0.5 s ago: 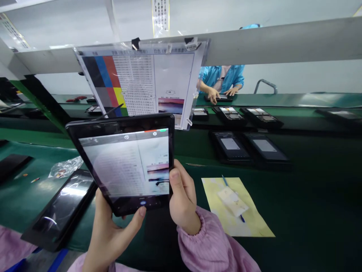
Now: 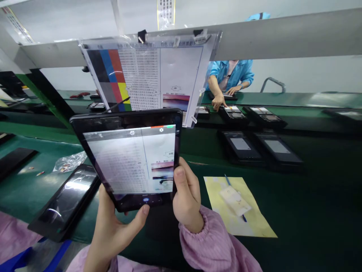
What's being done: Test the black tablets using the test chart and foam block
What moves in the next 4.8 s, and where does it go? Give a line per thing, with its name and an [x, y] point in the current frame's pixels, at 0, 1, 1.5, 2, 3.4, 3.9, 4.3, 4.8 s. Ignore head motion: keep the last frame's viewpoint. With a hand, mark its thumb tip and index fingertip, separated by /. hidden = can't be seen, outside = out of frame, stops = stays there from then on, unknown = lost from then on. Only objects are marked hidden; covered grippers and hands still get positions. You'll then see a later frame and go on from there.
black tablet: [131, 160] [132, 157] [130, 156] [149, 194] hidden [165, 204] stops
white foam block: [235, 201] [235, 201] [235, 201] [235, 201] [195, 194] [187, 197] [185, 197] [188, 195]
right hand: [178, 164]/[155, 162] [177, 163]/[154, 159] [177, 163]/[155, 163] [175, 182]/[164, 179] [196, 208]/[202, 196] [188, 212]/[193, 195] [186, 212]/[192, 196] [189, 207]/[195, 194]

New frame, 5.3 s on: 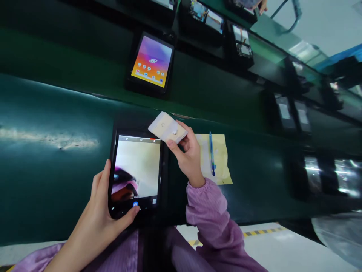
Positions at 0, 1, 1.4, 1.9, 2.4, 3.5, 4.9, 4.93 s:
white foam block: [167, 129] [162, 131] [163, 131] [199, 130] [213, 146] stops
left hand: [133, 197]/[107, 159] [136, 197]/[106, 157] [134, 199]/[106, 158] [118, 201]/[102, 161] [130, 201]/[102, 164] [133, 207]/[109, 167] [133, 205]/[109, 167] unknown
right hand: [167, 138]/[174, 121] [160, 142]/[169, 123] [160, 142]/[169, 123] [193, 141]/[208, 123] [168, 137]/[171, 117] [168, 148]/[153, 155] [130, 164]/[128, 140] [131, 165]/[130, 139]

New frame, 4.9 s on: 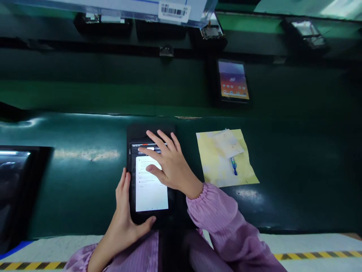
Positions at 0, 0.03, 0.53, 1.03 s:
black tablet: [151, 179] [151, 179] [152, 179] [157, 127]
black tablet tray: [153, 172] [153, 172] [153, 172] [159, 126]
black tablet tray: [230, 82] [230, 82] [230, 82] [262, 83]
right hand: [142, 169]/[140, 148] [143, 169]/[141, 147] [236, 134]/[235, 119] [256, 111]/[277, 98]

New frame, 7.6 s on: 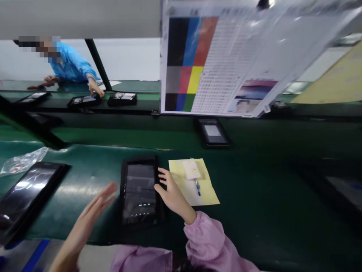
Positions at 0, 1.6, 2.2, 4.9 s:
black tablet: [139, 193] [202, 135] [199, 136] [159, 184]
left hand: [101, 200]/[111, 189] [183, 181]/[154, 129] [181, 175]/[169, 137] [141, 186]/[145, 179]
right hand: [155, 186]/[157, 170] [231, 140]/[221, 130] [249, 136]/[216, 122] [195, 165]/[202, 157]

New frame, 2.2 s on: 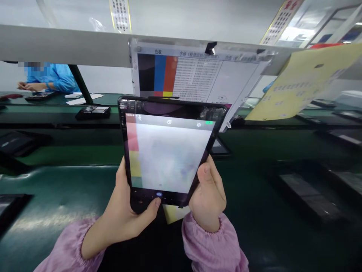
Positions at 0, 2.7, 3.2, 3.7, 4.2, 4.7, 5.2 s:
black tablet: [169, 153] [139, 201] [138, 211] [137, 214] stops
white foam block: [173, 177] [173, 177] [173, 177] [158, 173] [153, 172] stops
left hand: [156, 192]/[141, 156] [119, 207]/[125, 197] [120, 226]/[116, 206] [132, 232]/[117, 207] [134, 233]/[116, 208] [135, 235]/[116, 205] [134, 242]/[115, 205]
right hand: [204, 155]/[181, 140] [175, 177]/[182, 167] [169, 187]/[180, 172] [160, 181]/[157, 170] [159, 178]/[151, 171] [158, 179]/[148, 174] [158, 180]/[148, 174]

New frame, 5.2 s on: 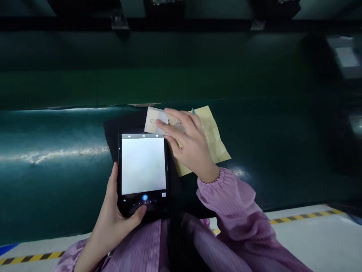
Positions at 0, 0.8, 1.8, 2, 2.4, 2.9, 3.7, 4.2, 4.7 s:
white foam block: [161, 122] [161, 121] [197, 114] stops
left hand: [145, 199]/[114, 162] [144, 196]/[114, 162] [144, 198]/[116, 162] [146, 198]/[117, 163] [145, 196]/[117, 163] [145, 196]/[117, 163] [145, 195]/[117, 162] [145, 205]/[110, 174] [143, 198]/[111, 176]
right hand: [172, 130]/[153, 123] [173, 131]/[155, 122] [175, 136]/[161, 127] [175, 141]/[161, 143] [173, 145]/[162, 148] [171, 145]/[155, 138] [159, 142]/[149, 125] [197, 138]/[190, 136] [191, 154]/[191, 150]

